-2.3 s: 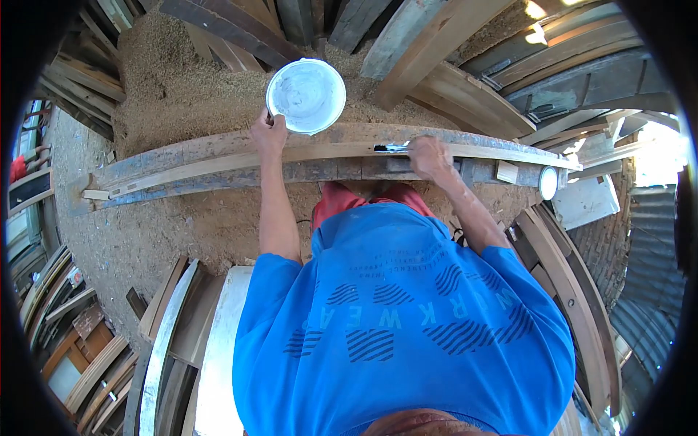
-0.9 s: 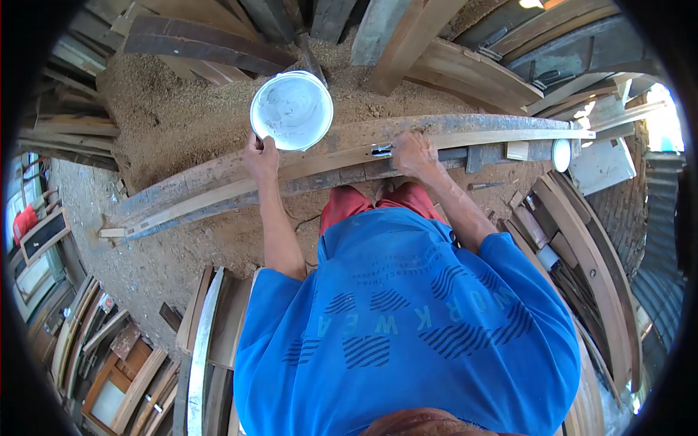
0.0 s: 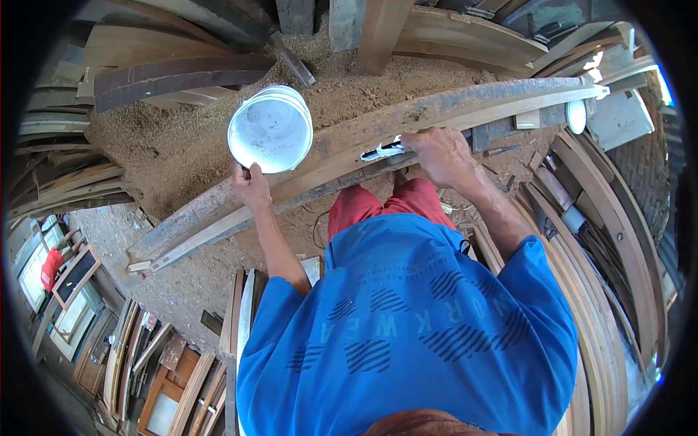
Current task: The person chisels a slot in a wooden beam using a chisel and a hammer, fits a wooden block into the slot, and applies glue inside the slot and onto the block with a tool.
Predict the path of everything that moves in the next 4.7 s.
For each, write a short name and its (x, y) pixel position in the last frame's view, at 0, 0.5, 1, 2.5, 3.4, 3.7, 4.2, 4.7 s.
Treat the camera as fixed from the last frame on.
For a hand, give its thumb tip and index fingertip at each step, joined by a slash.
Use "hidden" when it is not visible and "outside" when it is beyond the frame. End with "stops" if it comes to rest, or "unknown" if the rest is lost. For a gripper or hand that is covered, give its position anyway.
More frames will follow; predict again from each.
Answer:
narrow glue spreader: (388, 149) (366, 156) (368, 157) (393, 149) (397, 145) (404, 149) (404, 154) (404, 146)
right hand: (423, 154)/(416, 146) (382, 160)/(381, 157) (388, 158)/(386, 153) (410, 152)/(409, 144) (422, 155)/(416, 144) (428, 154)/(423, 141) (426, 153)/(426, 150) (417, 153)/(416, 147)

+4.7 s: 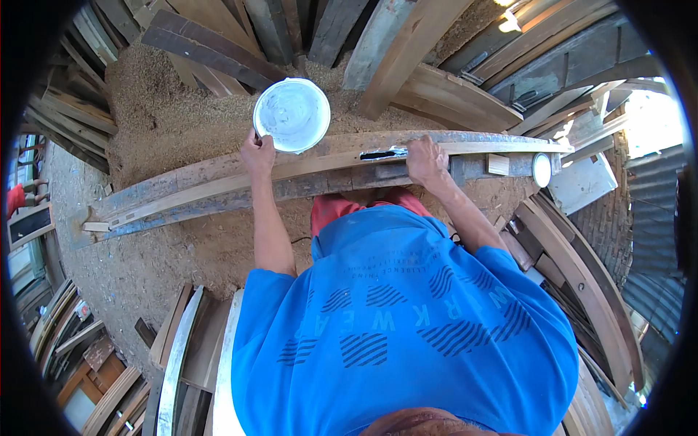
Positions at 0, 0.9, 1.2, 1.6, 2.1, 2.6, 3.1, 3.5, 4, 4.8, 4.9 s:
narrow glue spreader: (400, 150) (378, 153) (378, 153) (371, 153) (372, 152) (380, 153) (402, 139) (391, 150) (404, 134) (401, 149) (403, 148)
right hand: (410, 157)/(410, 153) (395, 160)/(391, 159) (395, 165)/(391, 160) (394, 166)/(389, 158) (391, 162)/(388, 161) (402, 162)/(398, 158) (430, 144)/(426, 142) (407, 154)/(406, 152) (428, 135)/(421, 132) (418, 153)/(410, 147) (423, 154)/(413, 147)

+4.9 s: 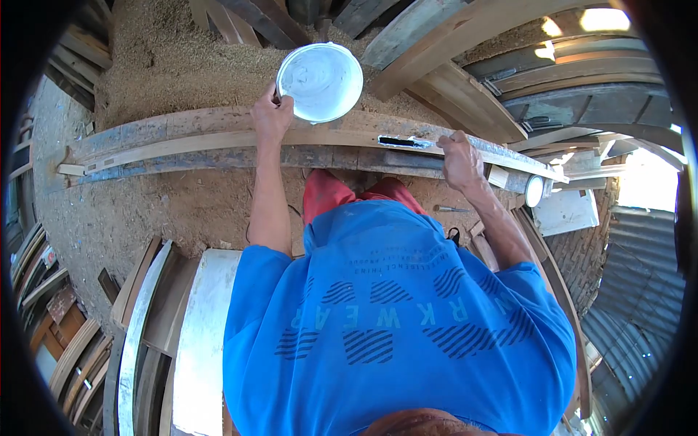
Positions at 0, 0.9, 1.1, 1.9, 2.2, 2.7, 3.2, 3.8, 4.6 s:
white plastic glue bucket: (320, 83) (317, 80) (316, 79) (333, 85) (330, 81) (335, 81) (324, 77) (325, 78) (330, 79)
narrow glue spreader: (426, 143) (419, 143) (424, 131) hidden hidden (324, 85) (403, 110) (431, 144) (404, 141)
left hand: (286, 96)/(284, 83) (285, 96)/(282, 82) (283, 95)/(282, 84) (297, 98)/(299, 85) (295, 98)/(297, 89) (298, 93)/(298, 81) (294, 93)/(294, 85) (295, 93)/(292, 82) (296, 94)/(293, 79)
right hand: (446, 154)/(437, 144) (439, 157)/(431, 146) (449, 151)/(441, 138) (346, 101)/(342, 94) (333, 96)/(332, 93) (325, 89)/(325, 87) (431, 118)/(426, 116) (451, 150)/(447, 150) (421, 145)/(417, 145)

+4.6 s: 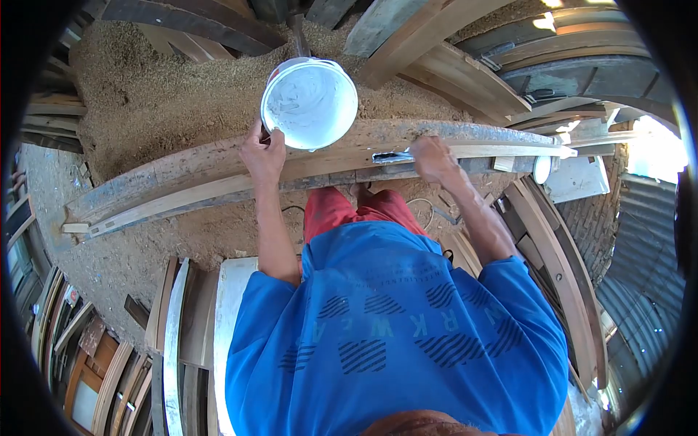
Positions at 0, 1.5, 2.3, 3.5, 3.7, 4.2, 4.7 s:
narrow glue spreader: (400, 156) (421, 162) (387, 161) (387, 160) (413, 159) (390, 157) (408, 153)
right hand: (419, 159)/(414, 157) (435, 173)/(428, 160) (409, 174)/(401, 162) (404, 166)/(399, 160) (433, 164)/(428, 157) (408, 165)/(404, 162) (434, 161)/(430, 158)

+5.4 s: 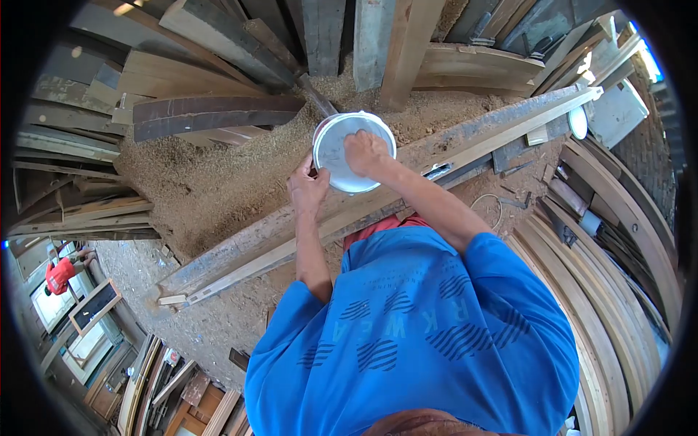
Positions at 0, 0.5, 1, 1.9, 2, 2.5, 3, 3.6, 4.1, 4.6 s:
white plastic glue bucket: (352, 152) (340, 150) (346, 148) (352, 136) (352, 134) (348, 115) (532, 123) (583, 184) (579, 179) (565, 178)
narrow glue spreader: (368, 144) (331, 128) (337, 131) (349, 136) (350, 137) (388, 142) (573, 173) (606, 205) (613, 215) (610, 228)
left hand: (322, 167)/(317, 148) (309, 169)/(310, 155) (317, 168)/(317, 154) (324, 154)/(326, 143) (323, 151)/(325, 140) (312, 135)/(315, 122) (495, 111)/(502, 93) (569, 170)/(574, 163) (568, 165)/(570, 160) (555, 169)/(555, 164)
right hand: (356, 153)/(354, 148) (339, 148)/(334, 137) (342, 163)/(344, 156) (348, 139)/(345, 139) (350, 141)/(346, 140) (411, 161)/(408, 156) (575, 197)/(576, 191) (607, 217)/(611, 216) (608, 223)/(611, 224) (607, 234)/(609, 235)

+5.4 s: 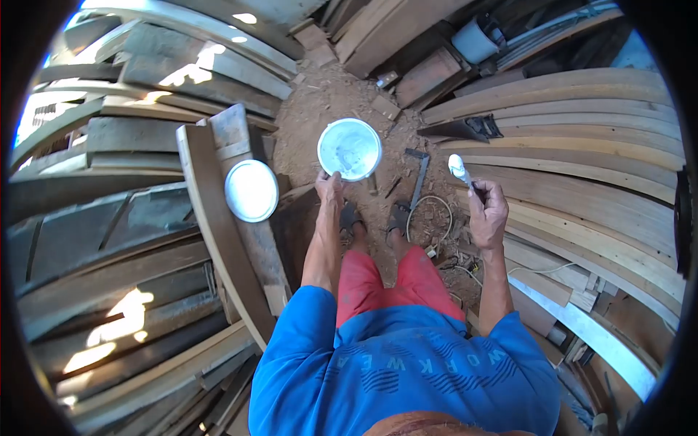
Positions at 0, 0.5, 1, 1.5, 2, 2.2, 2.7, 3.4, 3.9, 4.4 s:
white plastic glue bucket: (349, 149) (350, 108) (346, 111) stops
narrow glue spreader: (464, 174) (452, 176) (427, 163) (337, 165) (276, 274) (256, 344) (264, 422) outside outside outside
small rectangular wooden block: (277, 298) (277, 298) (277, 298) (279, 294) (274, 294) (261, 326) (269, 390) (270, 429) stops
left hand: (339, 173)/(333, 163) (343, 125)/(334, 118) (346, 165)/(334, 160) (294, 302)/(261, 297) (294, 311)/(251, 301) (273, 363)/(237, 326) (241, 423)/(251, 400) outside/(256, 434) stops
right hand: (472, 190)/(475, 184) (458, 188)/(461, 183) (433, 177)/(434, 171) (356, 182)/(354, 171) (306, 275)/(298, 273) (286, 344)/(277, 346) (286, 425)/(278, 428) outside outside outside

